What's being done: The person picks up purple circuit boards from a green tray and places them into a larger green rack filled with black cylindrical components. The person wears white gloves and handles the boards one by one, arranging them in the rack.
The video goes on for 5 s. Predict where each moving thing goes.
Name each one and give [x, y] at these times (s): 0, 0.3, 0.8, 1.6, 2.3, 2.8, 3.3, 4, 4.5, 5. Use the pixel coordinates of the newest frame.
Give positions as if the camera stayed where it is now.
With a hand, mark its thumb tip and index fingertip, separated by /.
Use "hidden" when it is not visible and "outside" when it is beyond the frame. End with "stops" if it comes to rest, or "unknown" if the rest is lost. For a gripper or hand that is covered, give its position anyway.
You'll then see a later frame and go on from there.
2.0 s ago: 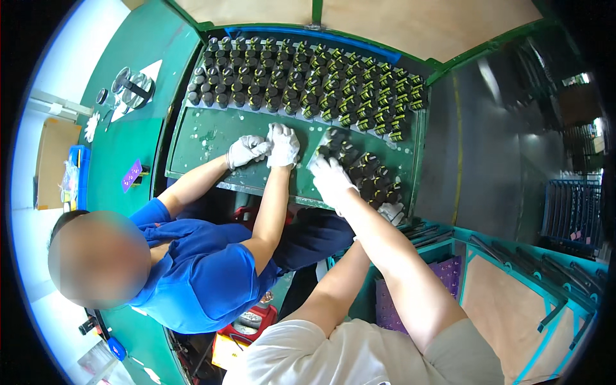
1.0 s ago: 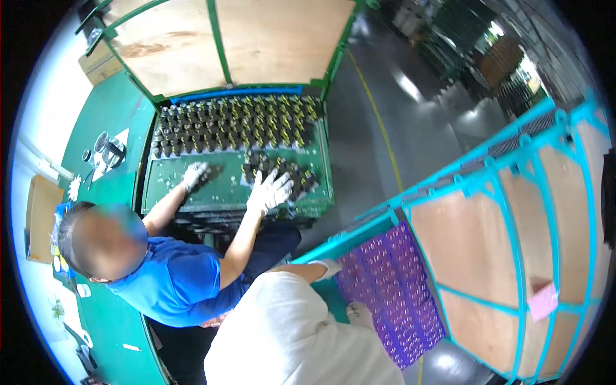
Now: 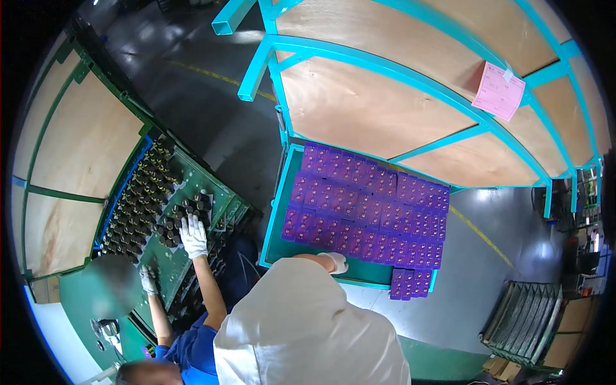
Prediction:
left hand: [347, 267]/[340, 265] [346, 265]/[339, 264] [343, 266]/[335, 266] [340, 267]/[332, 267] [344, 300]/[336, 298] [361, 300]/[352, 299] [360, 296]/[356, 298] [391, 299]/[392, 293] [396, 280]/[400, 278] [389, 290]/[394, 277]
right hand: [374, 300]/[373, 299] [370, 301]/[370, 300] [370, 303]/[370, 303] [369, 323]/[368, 322] [382, 355]/[382, 353] [396, 327]/[395, 326] [396, 319]/[404, 314] [399, 294]/[413, 290] [405, 291]/[413, 287] [412, 292]/[421, 286]

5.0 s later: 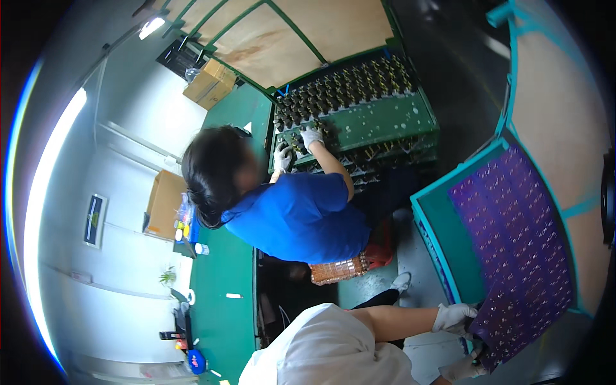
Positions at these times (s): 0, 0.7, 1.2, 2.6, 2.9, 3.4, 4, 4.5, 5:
set of purple circuit boards with black capacitors: [501, 327] [501, 234] [536, 275] [569, 281] [549, 243] [472, 126] [414, 85] [397, 97] [386, 119]
left hand: [480, 316]/[493, 310] [445, 225]/[475, 214] [481, 257]/[513, 236] [513, 269]/[530, 243] [482, 233]/[497, 221] [430, 156]/[441, 147] [387, 122]/[395, 111] [381, 125]/[388, 118] [373, 129]/[382, 121]
right hand: [480, 348]/[488, 354] [497, 289]/[534, 289] [522, 309]/[548, 310] unknown

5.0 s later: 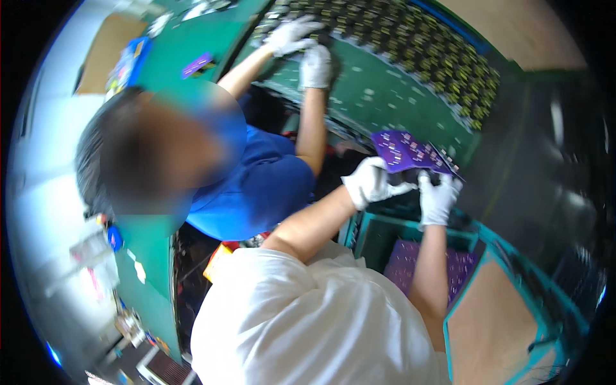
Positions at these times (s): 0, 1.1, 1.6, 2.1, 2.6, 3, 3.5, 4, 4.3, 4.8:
set of purple circuit boards with black capacitors: [414, 156] [420, 112] [420, 112] [420, 112] hidden hidden hidden hidden hidden hidden
set of purple circuit boards with black capacitors: hidden [362, 331] [362, 331] [362, 331] [362, 331] [362, 331] [358, 329] [353, 339] [348, 351] [382, 376]
left hand: [390, 156]/[409, 153] [406, 202]/[404, 209] [367, 242]/[364, 241] [347, 306]/[344, 296] [337, 304]/[348, 294] [344, 321]/[351, 309] [353, 324]/[353, 321] [349, 337]/[350, 332] [338, 353]/[350, 346] outside/[389, 377]
right hand: [423, 173]/[439, 161] [373, 274]/[374, 274] [328, 302]/[327, 301] [294, 323]/[291, 323] [323, 335]/[326, 340] [343, 328]/[351, 334] [352, 327]/[353, 339] [345, 338]/[347, 343] [339, 354]/[340, 353] [368, 384]/[381, 383]

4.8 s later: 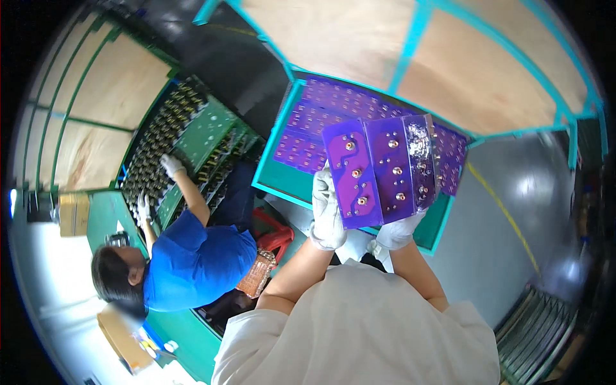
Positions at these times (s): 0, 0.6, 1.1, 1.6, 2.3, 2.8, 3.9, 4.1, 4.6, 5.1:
set of purple circuit boards with black capacitors: [382, 170] [266, 152] [240, 164] [239, 159] [273, 143] [288, 118] [193, 128] stops
left hand: [349, 190]/[334, 157] [210, 180]/[219, 144] [194, 198]/[200, 161] [203, 192]/[205, 171] [225, 175]/[234, 154] [247, 152]/[253, 130] [190, 145]/[195, 135] [188, 145]/[195, 135] [196, 149]/[209, 133] [229, 146]/[238, 142]
right hand: [400, 195]/[415, 173] [293, 168]/[300, 142] [259, 185]/[267, 154] [248, 191]/[264, 155] [293, 168]/[315, 124] [316, 143]/[316, 99] [195, 129]/[194, 114] [201, 127]/[210, 116] [193, 125]/[203, 116] [273, 170]/[277, 170]

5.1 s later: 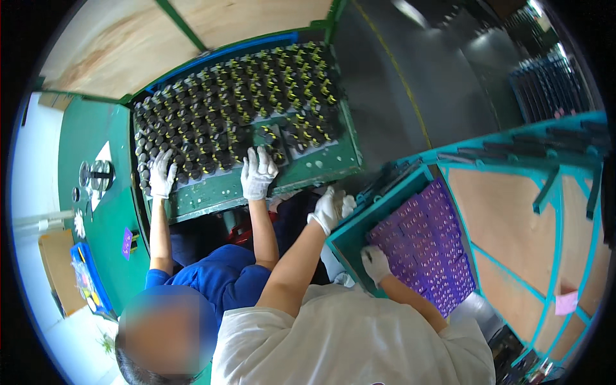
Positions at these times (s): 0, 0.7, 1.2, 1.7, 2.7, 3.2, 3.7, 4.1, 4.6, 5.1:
set of purple circuit boards with black capacitors: hidden [413, 295] [413, 295] [412, 297] [477, 349] [481, 358] [485, 351] [481, 349] [476, 363] [469, 368]
left hand: [331, 187]/[346, 193] [356, 268]/[355, 271] [382, 291]/[381, 277] [394, 299]/[394, 289] [470, 375]/[484, 348] [466, 384]/[484, 361] [470, 374]/[484, 355] [462, 363]/[475, 350] [455, 369]/[469, 361] [448, 369]/[462, 361]
right hand: [364, 252]/[364, 251] [375, 323]/[374, 322] [389, 307]/[400, 305] [401, 299]/[412, 303] [459, 346]/[468, 335] [462, 349]/[476, 351] [468, 354]/[480, 345] [471, 356]/[484, 346] [465, 369]/[482, 366] [457, 373]/[476, 372]

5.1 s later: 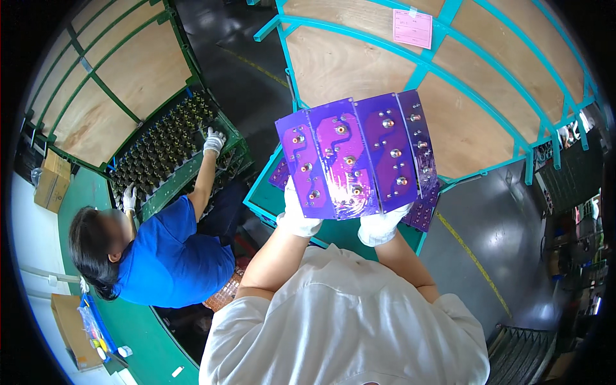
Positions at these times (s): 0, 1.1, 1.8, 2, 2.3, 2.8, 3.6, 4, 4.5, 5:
set of purple circuit boards with black capacitors: [356, 157] [344, 147] [295, 127] [272, 122] [235, 116] [208, 139] [178, 150] [165, 148] [178, 144] hidden
left hand: [303, 162]/[318, 147] [301, 169]/[303, 151] [248, 133]/[263, 121] [229, 126]/[244, 117] [211, 132]/[219, 122] [190, 145]/[200, 136] [173, 155]/[177, 151] [171, 148]/[169, 151] [176, 139]/[159, 145] [243, 120]/[245, 112]
right hand: [368, 188]/[399, 168] [344, 175]/[371, 150] [334, 130]/[308, 117] [306, 124]/[281, 113] [237, 122]/[252, 101] [223, 127]/[228, 127] [234, 127]/[221, 136] [280, 157]/[273, 171] [321, 230]/[324, 237] [319, 242]/[325, 236]

